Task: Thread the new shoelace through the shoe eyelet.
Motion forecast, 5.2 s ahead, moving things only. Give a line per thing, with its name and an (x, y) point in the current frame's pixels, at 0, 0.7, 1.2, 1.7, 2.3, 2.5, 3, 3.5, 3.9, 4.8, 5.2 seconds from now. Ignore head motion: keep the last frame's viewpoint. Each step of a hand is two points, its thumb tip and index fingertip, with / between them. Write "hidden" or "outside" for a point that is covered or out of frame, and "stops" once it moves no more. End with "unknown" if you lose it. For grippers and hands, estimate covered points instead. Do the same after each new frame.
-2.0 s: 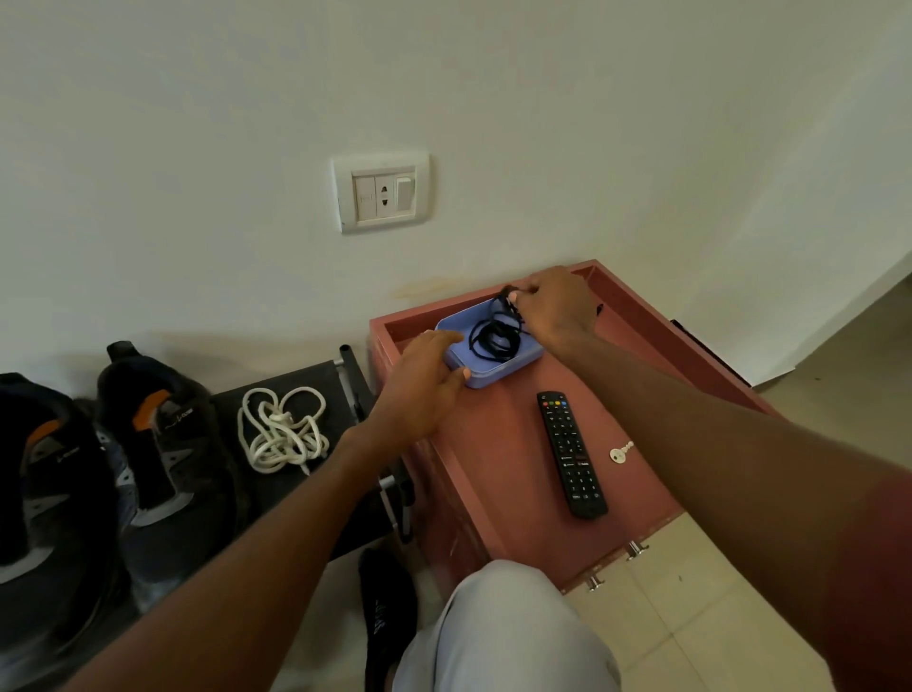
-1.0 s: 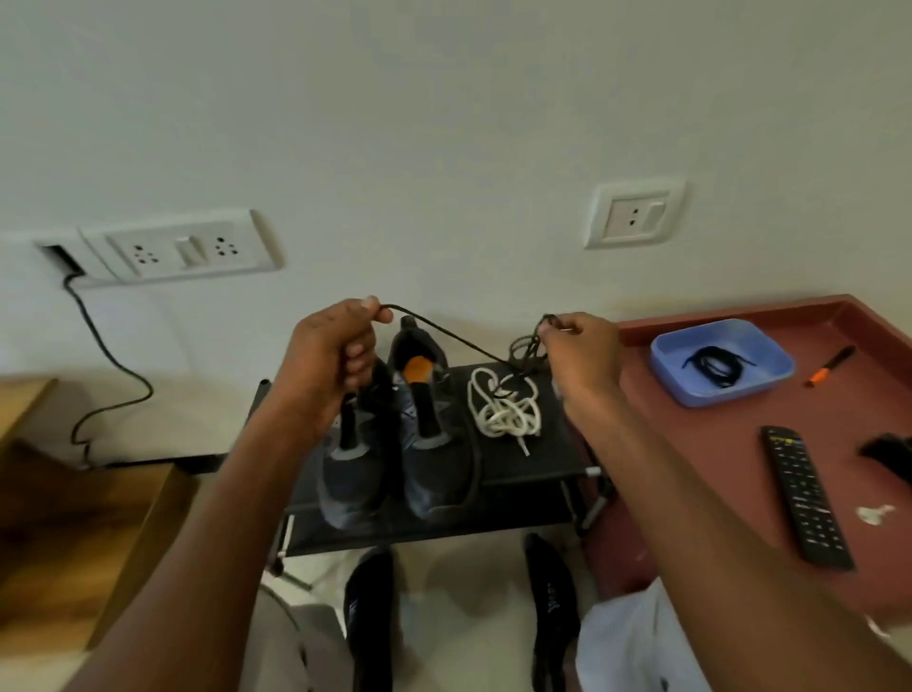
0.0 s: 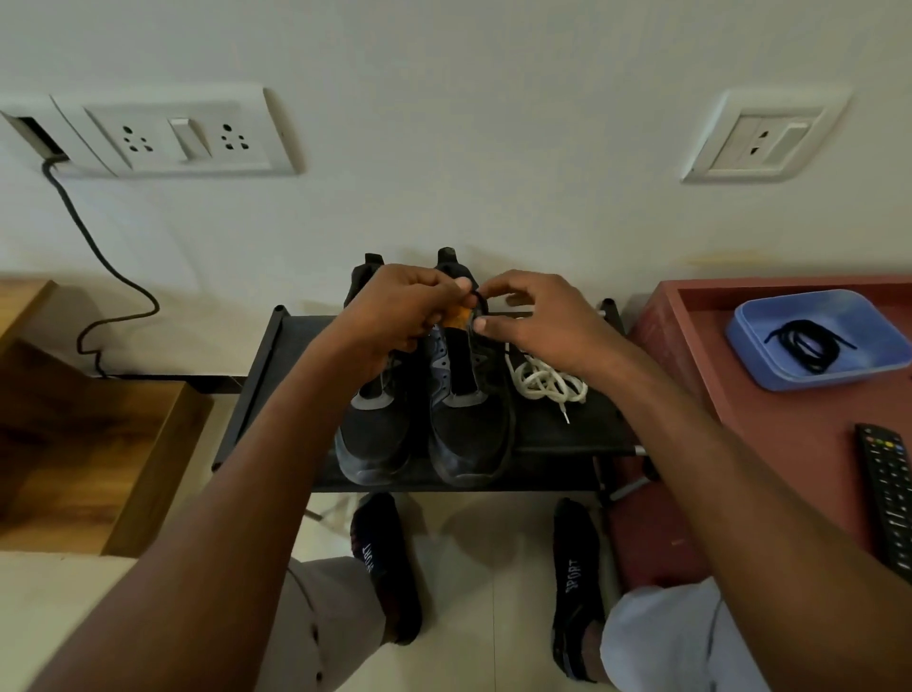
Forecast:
black shoelace: (482, 305) (454, 321) (437, 336) (395, 383) (387, 393) (387, 388) (384, 392) (394, 391) (394, 390) (372, 372) (347, 349)
left hand: (465, 280)/(468, 307) (450, 303)/(445, 316) (403, 337)/(411, 348) (359, 384)/(378, 381) (362, 395)/(377, 394) (365, 393)/(380, 388) (375, 394)/(380, 388) (388, 398)/(382, 393) (384, 396)/(387, 390) (348, 370)/(351, 369) (325, 338)/(322, 338)
right hand: (472, 326)/(474, 307) (462, 329)/(459, 328) (455, 336)/(440, 341) (400, 378)/(397, 381) (390, 377)/(392, 380) (396, 376)/(389, 380) (388, 403)/(366, 341) (390, 410)/(374, 349) (396, 408)/(377, 340) (396, 411)/(384, 357) (382, 407)/(373, 353)

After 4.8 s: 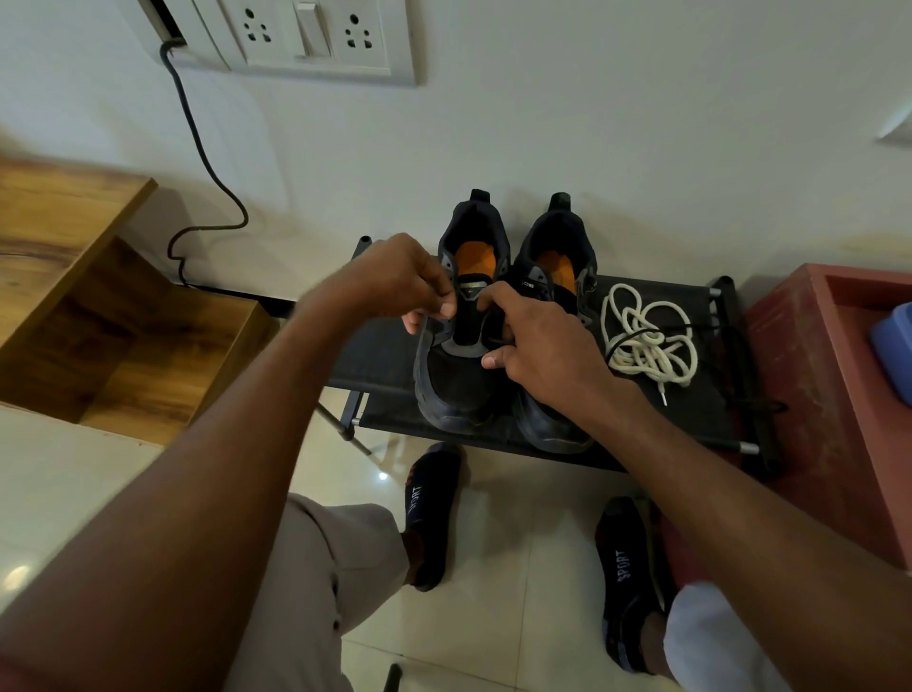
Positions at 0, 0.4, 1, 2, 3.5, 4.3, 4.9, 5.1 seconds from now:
black shoelace: (467, 315) (454, 285) (469, 290) (460, 327) (449, 336) (428, 316) (401, 257) (411, 328)
left hand: (443, 309)/(446, 309) (432, 270)/(430, 269) (442, 291)/(463, 279) (417, 333)/(464, 291) (438, 342)/(425, 327) (425, 251)/(410, 257) (357, 132)/(347, 151) (449, 285)/(419, 284)
right hand: (484, 361)/(481, 302) (471, 354)/(470, 296) (487, 292)/(484, 291) (459, 323)/(468, 322) (445, 336)/(453, 315) (455, 381)/(465, 284) stops

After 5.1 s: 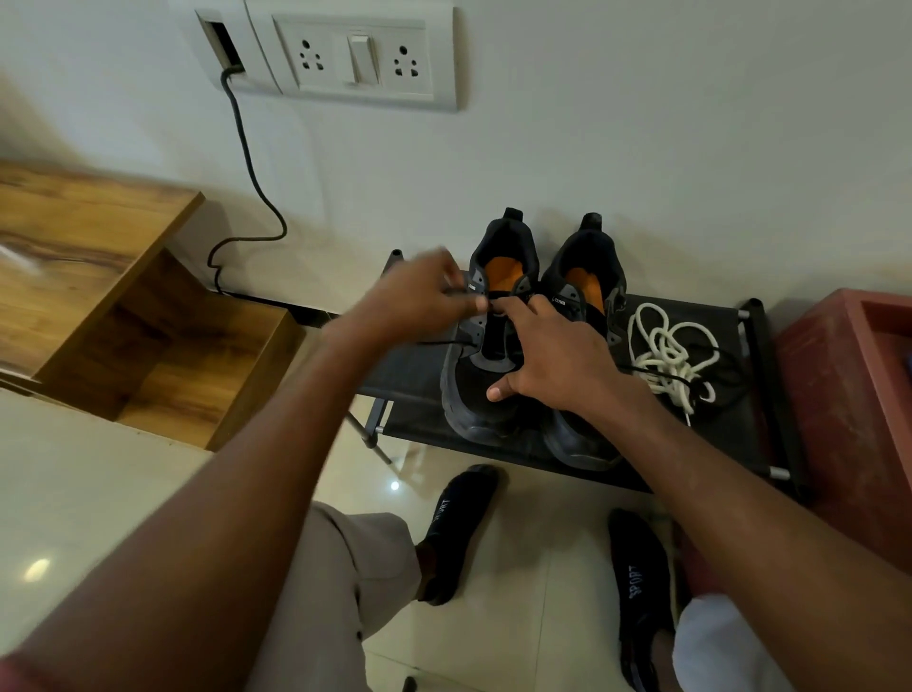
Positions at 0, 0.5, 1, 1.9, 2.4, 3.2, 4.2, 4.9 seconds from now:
black shoelace: (445, 341) (461, 251) (455, 351) (520, 350) (520, 362) (529, 155) hidden hidden
left hand: (484, 301)/(454, 299) (449, 181)/(433, 193) (478, 350)/(457, 343) (499, 357)/(480, 303) (502, 359)/(468, 342) outside unknown
right hand: (485, 392)/(497, 297) (487, 393)/(502, 295) (486, 393)/(504, 291) (536, 345)/(512, 345) (535, 357)/(551, 363) outside unknown

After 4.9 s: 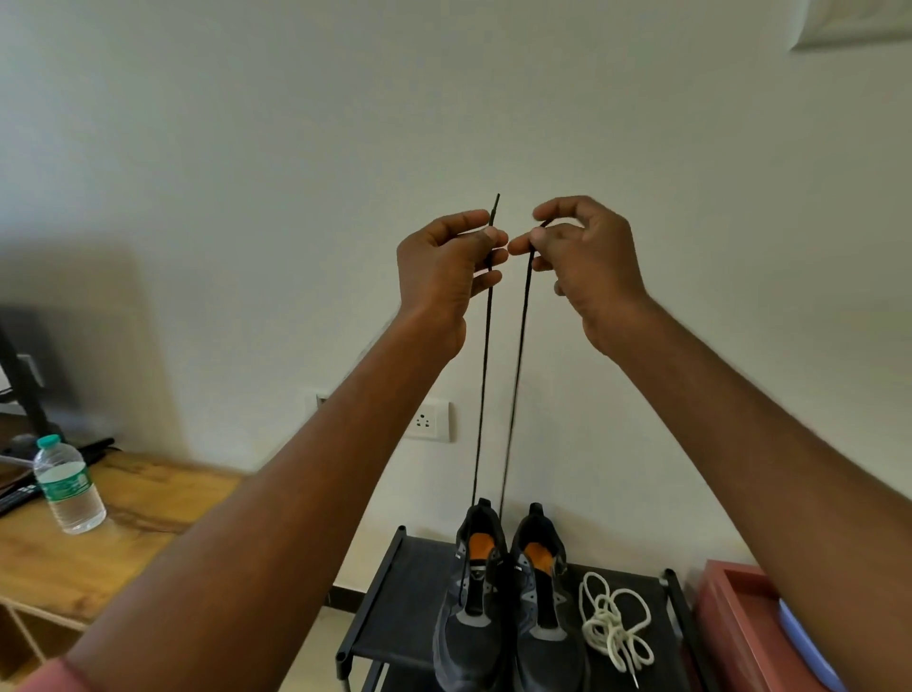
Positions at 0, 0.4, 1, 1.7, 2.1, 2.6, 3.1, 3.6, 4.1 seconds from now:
black shoelace: (502, 371) (495, 367) (479, 405) (470, 621) (467, 623) (468, 619) (452, 623) stops
left hand: (494, 241)/(486, 223) (497, 233)/(477, 214) (461, 307)/(450, 285) (464, 603)/(434, 610) (454, 604)/(441, 604) (469, 602)/(458, 598) (439, 577)/(447, 571) (443, 584)/(475, 572) (441, 588)/(456, 570)
right hand: (544, 232)/(545, 215) (517, 247)/(539, 178) (500, 289)/(494, 293) (495, 591)/(496, 593) (492, 593)/(492, 599) (495, 578)/(491, 574) (478, 583)/(473, 582) (477, 585)/(473, 586) (472, 587)/(467, 580)

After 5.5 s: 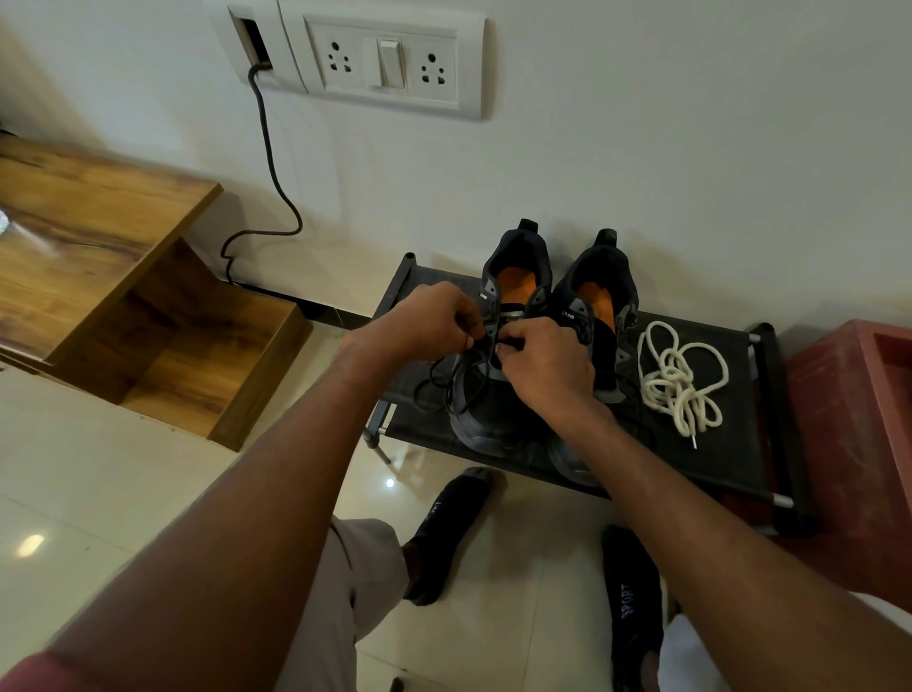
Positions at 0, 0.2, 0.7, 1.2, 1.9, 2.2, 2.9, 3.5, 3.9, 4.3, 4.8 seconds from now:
black shoelace: (467, 371) (469, 371) (469, 375) (467, 376) (466, 373) (466, 373) (466, 370) (465, 371) (467, 362) (463, 372) (463, 348)
left hand: (465, 338)/(478, 334) (466, 337)/(474, 335) (464, 326)/(512, 295) (458, 328)/(499, 321) (454, 332)/(490, 327) (450, 331)/(488, 326) (455, 333)/(495, 323) (480, 342)/(470, 319) (474, 260)/(468, 268) (488, 342)/(466, 342) (479, 234)/(474, 234)
right hand: (502, 338)/(493, 328) (502, 337)/(498, 336) (507, 335)/(503, 315) (506, 340)/(507, 333) (494, 339)/(496, 332) (492, 335)/(493, 322) (497, 338)/(494, 333) (496, 349)/(494, 320) (493, 393)/(505, 306) stops

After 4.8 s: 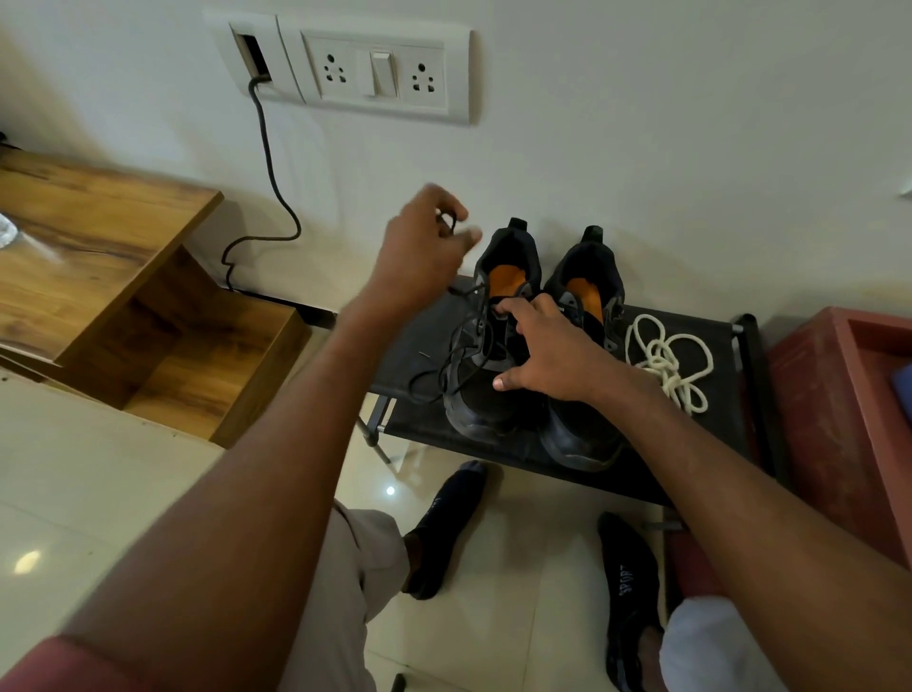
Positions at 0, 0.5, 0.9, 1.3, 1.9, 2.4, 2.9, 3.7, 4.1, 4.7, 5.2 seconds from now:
black shoelace: (456, 340) (452, 360) (451, 347) (453, 341) (455, 295) (447, 330) (523, 286) (500, 335) (501, 332) (498, 344) (504, 365)
left hand: (469, 231)/(464, 231) (469, 329)/(449, 329) (453, 310)/(424, 337) (444, 300)/(415, 313) (415, 169)/(420, 194) (403, 242)/(405, 240) (547, 229)/(549, 266) (496, 227)/(514, 241) (488, 267)/(496, 238) (483, 304)/(486, 293) (477, 325)/(494, 318)
right hand: (492, 386)/(497, 305) (496, 386)/(500, 306) (497, 387)/(498, 315) (497, 388)/(497, 313) (488, 368)/(497, 318) (489, 324)/(498, 342) (599, 203)/(573, 234) (521, 362)/(519, 382) (542, 357)/(528, 369) (532, 317)/(505, 292) (545, 334)/(513, 313)

